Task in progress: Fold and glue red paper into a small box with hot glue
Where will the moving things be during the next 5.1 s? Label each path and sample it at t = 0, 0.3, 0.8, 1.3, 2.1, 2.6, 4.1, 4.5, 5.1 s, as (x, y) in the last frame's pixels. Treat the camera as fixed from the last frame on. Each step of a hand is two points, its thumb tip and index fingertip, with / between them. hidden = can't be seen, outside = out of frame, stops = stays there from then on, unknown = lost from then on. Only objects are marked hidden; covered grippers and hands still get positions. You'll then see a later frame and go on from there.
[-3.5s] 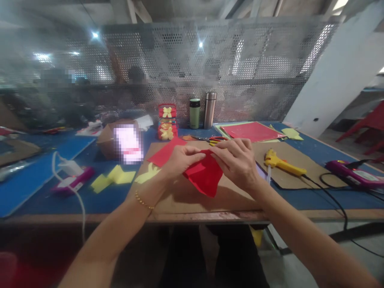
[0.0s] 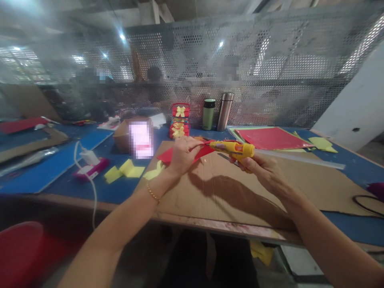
folded red paper box: (202, 152) (202, 152) (203, 151) (201, 151) (204, 160) (208, 164) (207, 165) (214, 158) (210, 163)
yellow hot glue gun: (236, 150) (237, 149) (238, 149) (240, 149) (282, 140) (294, 168) (302, 172) stops
left hand: (201, 145)/(206, 146) (201, 145)/(206, 146) (202, 145)/(206, 146) (202, 144)/(206, 145) (201, 141)/(199, 142) (206, 144)/(201, 145) (205, 140)/(203, 136) (216, 153)/(212, 147) (221, 160)/(218, 159)
right hand: (242, 157)/(232, 165) (243, 157)/(236, 165) (244, 156)/(238, 167) (246, 156)/(237, 164) (282, 146)/(283, 161) (294, 170)/(295, 169) (222, 157)/(218, 152) unknown

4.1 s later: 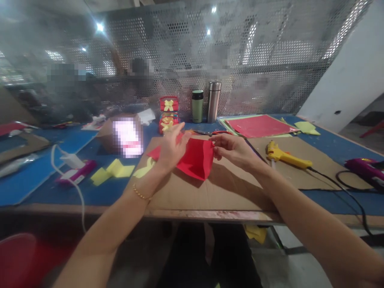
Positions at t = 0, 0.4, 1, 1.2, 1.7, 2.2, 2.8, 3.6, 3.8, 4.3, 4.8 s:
folded red paper box: (196, 158) (202, 151) (198, 156) (199, 160) (199, 158) (200, 159) (203, 144) (205, 148) (205, 149) (206, 151) (204, 147)
left hand: (192, 134)/(189, 130) (203, 146)/(199, 140) (209, 152)/(206, 152) (210, 154)/(208, 155) (204, 149)/(202, 152) (206, 152)/(202, 153) (205, 150)/(200, 151) (204, 151)/(203, 156) (205, 152)/(204, 156) (205, 153)/(205, 158) (202, 155)/(206, 160)

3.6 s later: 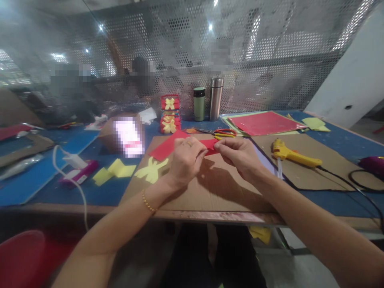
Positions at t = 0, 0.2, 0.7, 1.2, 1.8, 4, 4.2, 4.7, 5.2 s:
folded red paper box: (207, 146) (207, 148) (208, 150) (206, 146) (208, 151) (200, 153) (197, 150) stops
yellow hot glue gun: (291, 155) (291, 155) (291, 155) (291, 155) (291, 155) (284, 146) (260, 126) (237, 134) (234, 138)
left hand: (206, 150)/(205, 155) (207, 150)/(206, 155) (207, 151)/(208, 157) (204, 154)/(208, 159) (207, 149)/(208, 149) (198, 138)/(199, 137) (195, 138)/(197, 137) stops
right hand: (213, 145)/(218, 156) (213, 148)/(222, 157) (213, 151)/(221, 158) (214, 155)/(225, 157) (213, 151)/(215, 155) (276, 150)/(278, 153) (263, 132)/(259, 142) (244, 139)/(233, 149) (240, 145)/(237, 158)

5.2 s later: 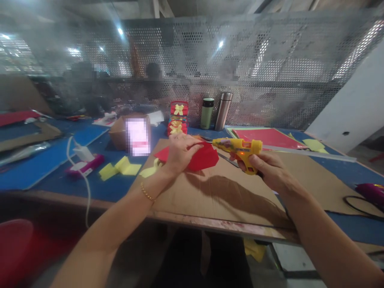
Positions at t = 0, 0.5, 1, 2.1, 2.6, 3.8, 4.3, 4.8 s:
folded red paper box: (202, 157) (203, 158) (203, 158) (203, 158) (203, 158) (203, 159) (197, 153) (195, 138)
yellow hot glue gun: (241, 150) (239, 151) (240, 151) (243, 150) (240, 150) (253, 145) (270, 135) hidden
left hand: (202, 144)/(203, 145) (201, 144)/(204, 145) (199, 143)/(204, 144) (200, 144)/(205, 145) (201, 144)/(207, 145) (198, 140)/(198, 141) (193, 135)/(193, 136) (195, 140)/(198, 135)
right hand: (247, 156)/(242, 168) (246, 158)/(238, 166) (248, 158)/(239, 167) (252, 158)/(242, 167) (251, 157)/(239, 167) (261, 151)/(244, 157) (276, 142)/(267, 155) unknown

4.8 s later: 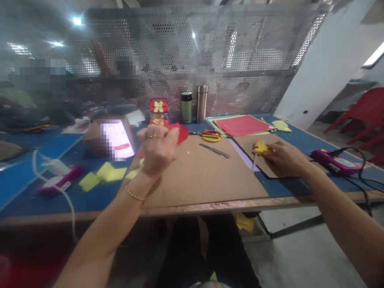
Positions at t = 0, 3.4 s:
folded red paper box: (176, 134) (201, 182)
left hand: (177, 135)/(178, 131) (187, 172)/(191, 173)

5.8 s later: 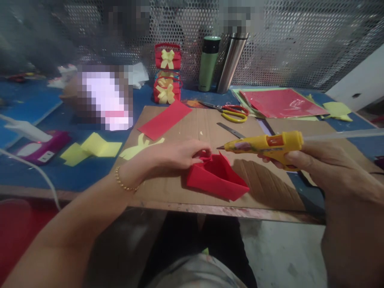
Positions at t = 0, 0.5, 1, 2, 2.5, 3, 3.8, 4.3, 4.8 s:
yellow hot glue gun: hidden (266, 147) (247, 154) (248, 157) (322, 136) (313, 153) (319, 156) stops
left hand: (205, 161)/(209, 163) (205, 162)/(210, 165) (203, 166)/(210, 173) (202, 162)/(213, 168) (199, 163)/(206, 171) (200, 166)/(203, 172) (193, 174)/(191, 179) unknown

